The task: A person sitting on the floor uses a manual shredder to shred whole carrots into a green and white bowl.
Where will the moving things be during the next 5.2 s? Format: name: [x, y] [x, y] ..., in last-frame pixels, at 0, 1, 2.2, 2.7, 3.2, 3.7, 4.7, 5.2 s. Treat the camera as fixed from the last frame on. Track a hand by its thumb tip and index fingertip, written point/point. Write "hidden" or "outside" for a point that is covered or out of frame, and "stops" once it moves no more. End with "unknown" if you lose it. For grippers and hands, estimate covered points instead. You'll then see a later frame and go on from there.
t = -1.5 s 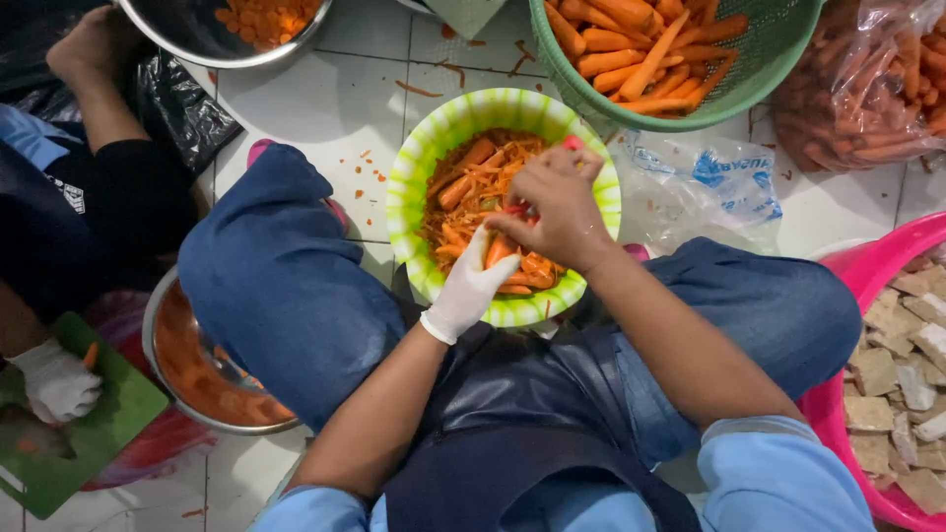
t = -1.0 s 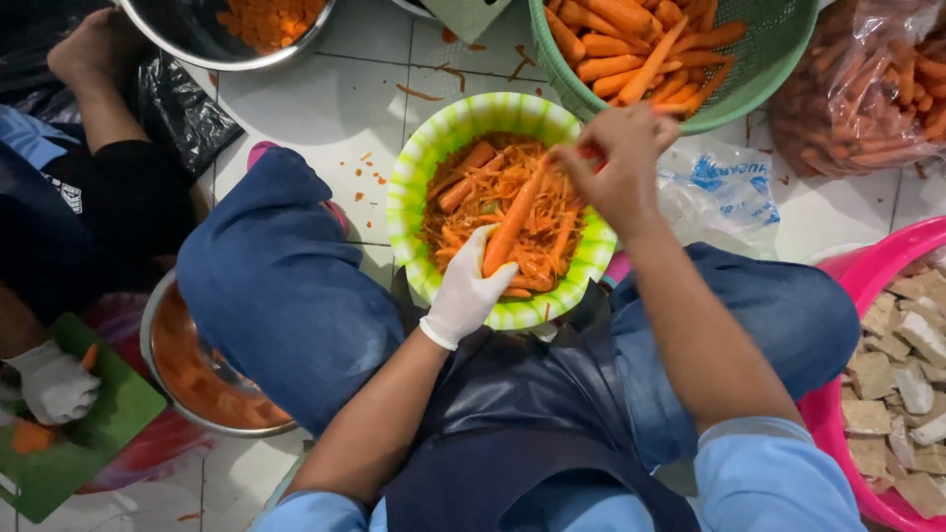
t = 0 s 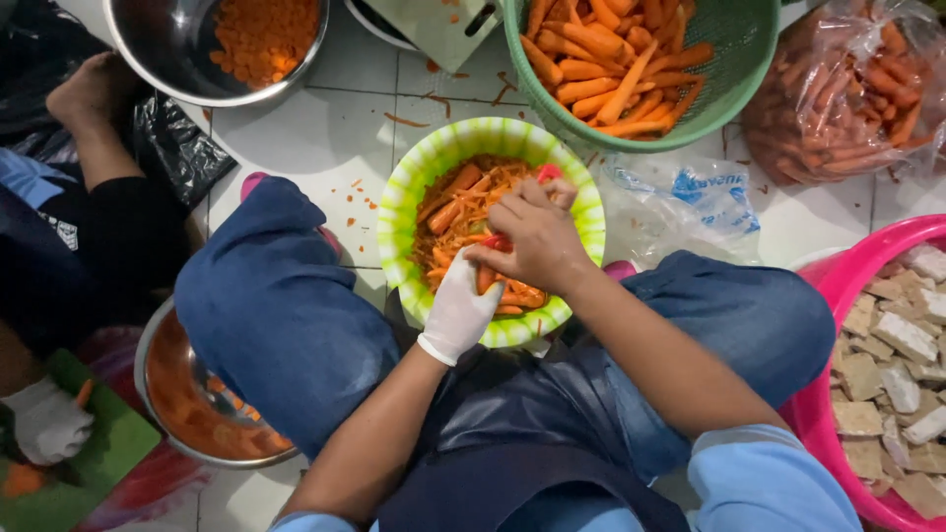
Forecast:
red handheld peeler: [520, 211] [540, 181] [540, 241] [507, 292] [588, 270] [551, 187] [556, 187] [518, 199]
long whole carrot: [489, 266] [494, 251] [482, 223] [435, 219] [520, 260] [510, 262] [492, 254] [495, 266]
left hand: [502, 288]/[491, 257] [502, 280]/[490, 252] [493, 269]/[475, 239] [459, 239]/[443, 229] [505, 286]/[503, 249] [507, 281]/[514, 273] [481, 264]/[487, 268] [505, 288]/[505, 273]
right hand: [460, 249]/[503, 234] [487, 202]/[524, 190] [525, 215]/[520, 219] [474, 270]/[472, 260] [551, 262]/[566, 251] [500, 222]/[533, 212] [527, 166]/[558, 172] [470, 239]/[503, 217]

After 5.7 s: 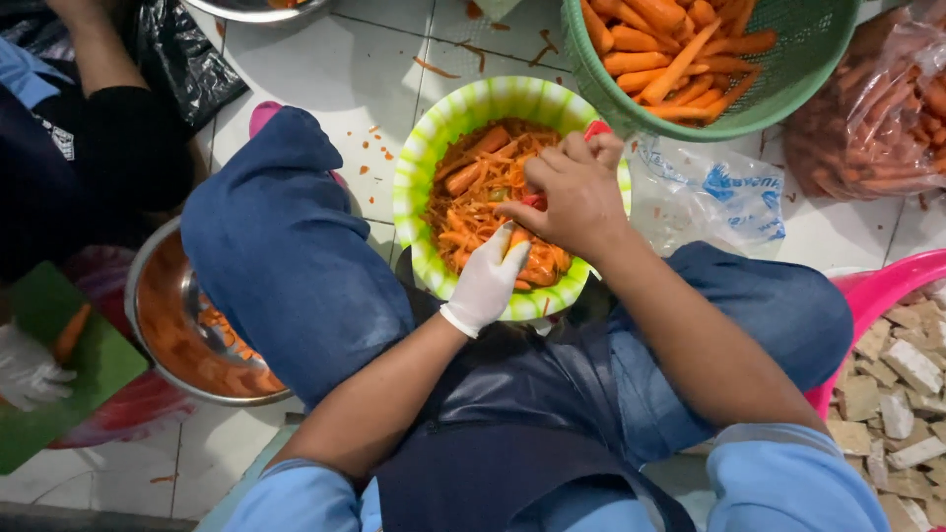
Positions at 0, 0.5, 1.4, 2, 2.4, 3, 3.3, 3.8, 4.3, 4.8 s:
red handheld peeler: [562, 171] [611, 141] [564, 171] [560, 165] [601, 128] [569, 159] [618, 124] [580, 150] [590, 157] [604, 126]
long whole carrot: [517, 241] [525, 221] [515, 235] [518, 230] [523, 213] [515, 230] [531, 232] [519, 229] [516, 215] [527, 222]
left hand: [522, 251]/[520, 232] [523, 248]/[525, 234] [534, 249]/[530, 249] [508, 235]/[522, 234] [506, 234]/[519, 218] [521, 244]/[520, 232] [528, 260]/[520, 227] [520, 253]/[508, 230] [528, 248]/[520, 239] [532, 259]/[527, 232]
right hand: [496, 206]/[539, 189] [547, 158]/[592, 158] [492, 209]/[540, 191] [493, 197]/[541, 191] [527, 145]/[579, 139] [501, 189]/[553, 176] [546, 146]/[596, 136] [516, 179]/[560, 168] [566, 168]/[572, 159] [567, 144]/[583, 136]

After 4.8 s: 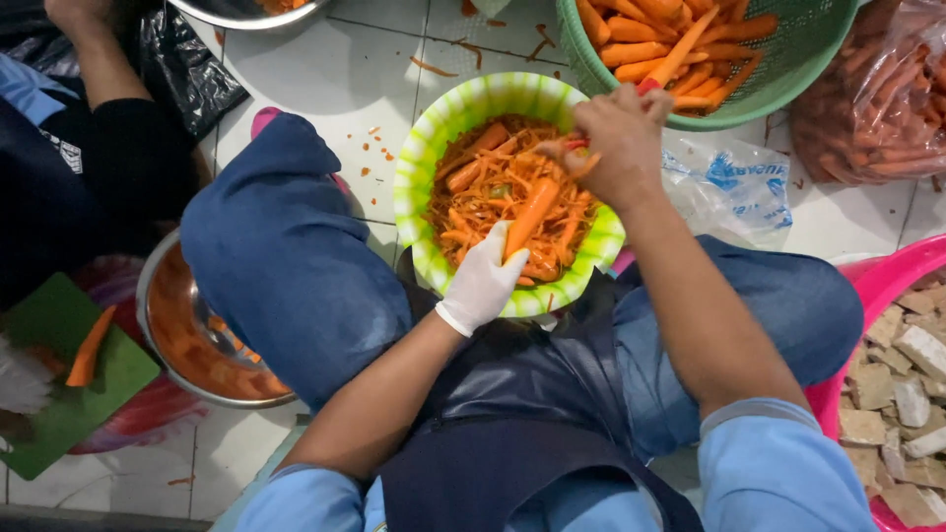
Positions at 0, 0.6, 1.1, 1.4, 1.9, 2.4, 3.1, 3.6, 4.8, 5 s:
red handheld peeler: [603, 124] [611, 134] [571, 149] [620, 128] [570, 164] [615, 141] [614, 132] [626, 125] [626, 182] [630, 221]
long whole carrot: [528, 222] [526, 221] [516, 223] [519, 212] [513, 226] [521, 211] [521, 214] [529, 220] [513, 221] [491, 213]
left hand: [533, 259]/[528, 232] [522, 253]/[506, 226] [542, 249]/[529, 236] [524, 239]/[523, 233] [520, 235]/[517, 231] [515, 241]/[516, 230] [528, 246]/[525, 229] [524, 250]/[518, 226] [514, 247]/[520, 234] [499, 229]/[500, 223]
right hand: [566, 143]/[582, 134] [544, 149]/[592, 151] [528, 166]/[547, 165] [548, 131]/[601, 138] [504, 193]/[549, 183] [549, 146]/[594, 158] [574, 142]/[593, 144] [557, 134]/[604, 136] [592, 152]/[637, 156] [598, 194]/[624, 185]

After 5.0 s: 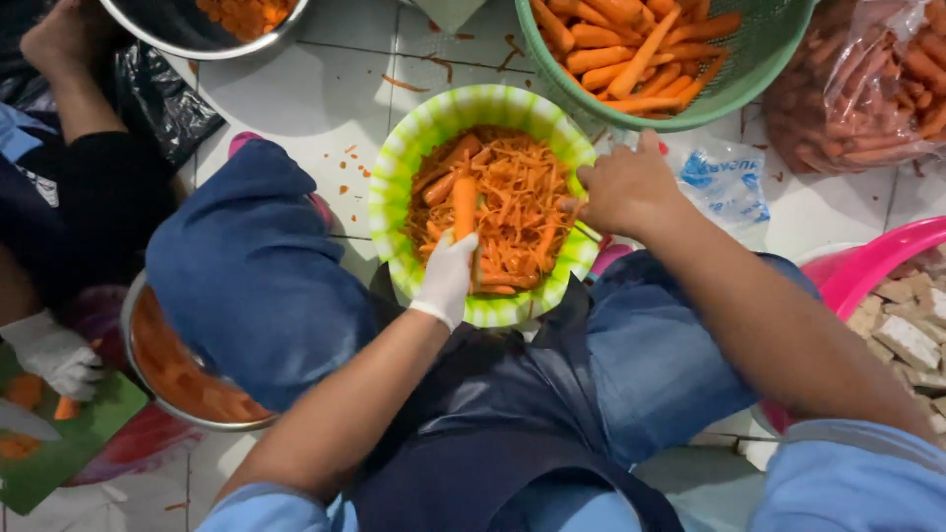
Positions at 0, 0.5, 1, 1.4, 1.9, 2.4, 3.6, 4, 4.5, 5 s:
red handheld peeler: [599, 222] [609, 230] [593, 238] [576, 212] [551, 159] [582, 127] [582, 131] [546, 140] [581, 124] [589, 119]
long whole carrot: [466, 222] [642, 39] stops
tapered whole carrot: hidden hidden [513, 240] [510, 225] [500, 229] [505, 213] [494, 205] [491, 217] [495, 209] [510, 213]
left hand: [471, 237]/[473, 231] [509, 183]/[503, 178] [526, 243]/[516, 238] [494, 235]/[503, 246] [489, 237]/[490, 249] [487, 237]/[498, 229] [488, 234]/[498, 220] [486, 234]/[496, 220] [482, 242]/[488, 221] [498, 253]/[498, 226]
right hand: [564, 197]/[592, 186] [584, 197]/[613, 201] [584, 205]/[586, 207] [558, 201]/[568, 194] [500, 188]/[536, 177] [531, 148]/[573, 135] [523, 145]/[565, 139] [496, 181]/[529, 154] [525, 143]/[569, 141] [536, 136]/[577, 130]

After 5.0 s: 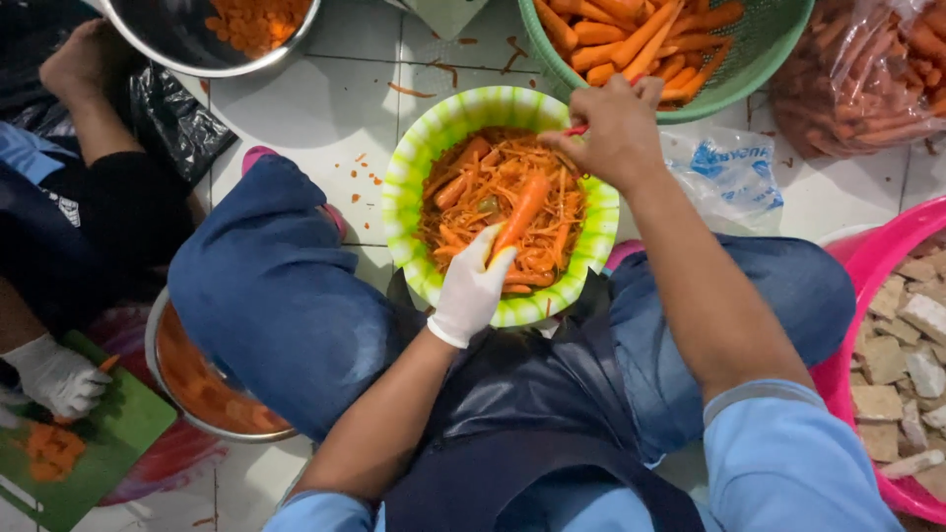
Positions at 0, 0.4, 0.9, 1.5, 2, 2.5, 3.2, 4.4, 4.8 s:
red handheld peeler: [594, 118] [593, 164] [556, 131] [581, 125] [586, 140] [561, 129] [520, 176] [585, 119] [546, 144]
tapered whole carrot: [520, 216] [488, 202] [506, 217] [512, 214] [497, 207] [498, 211] [487, 239] [490, 209] [488, 216]
left hand: [510, 257]/[509, 230] [489, 236]/[492, 221] [502, 250]/[509, 228] [505, 255]/[500, 225] [487, 239]/[495, 223] [495, 245]/[491, 221] [498, 247]/[485, 230] [492, 240]/[479, 226] [489, 238]/[478, 222]
right hand: [542, 138]/[582, 129] [534, 180]/[572, 172] [494, 169]/[535, 153] [524, 144]/[564, 142] [529, 154]/[571, 146] [503, 156]/[544, 142] [470, 215]/[494, 186] [519, 135]/[562, 133] [478, 164]/[528, 156]

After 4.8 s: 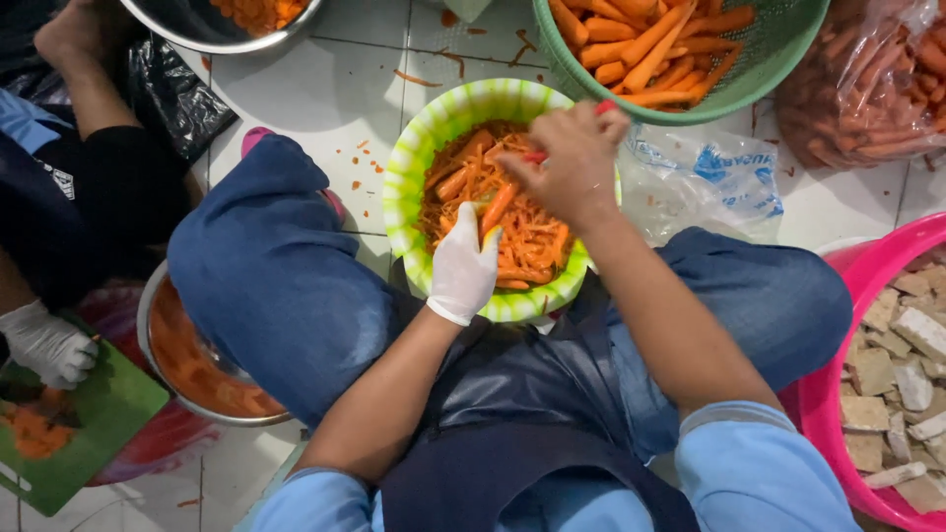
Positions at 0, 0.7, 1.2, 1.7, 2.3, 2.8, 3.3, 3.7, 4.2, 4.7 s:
red handheld peeler: [560, 139] [541, 153] [537, 165] [608, 125] [603, 132] [542, 184] [540, 155] [541, 150] [564, 150] [621, 185]
tapered whole carrot: [497, 210] [491, 220] [490, 222] [502, 200] [504, 199] [498, 203] [492, 214] [495, 213] [501, 243] [492, 254]
left hand: [497, 232]/[486, 215] [499, 237]/[486, 211] [497, 234]/[483, 218] [498, 233]/[483, 213] [494, 228]/[486, 205] [500, 231]/[494, 210] [498, 220]/[498, 211] [500, 212]/[506, 255] [480, 210]/[510, 243] [490, 228]/[505, 247]
right hand: [490, 156]/[541, 151] [475, 183]/[521, 176] [464, 197]/[516, 182] [536, 128]/[583, 134] [547, 133]/[588, 137] [519, 154]/[522, 170] [478, 173]/[525, 173] [479, 173]/[525, 171] [508, 163]/[549, 168] [549, 189]/[574, 204]

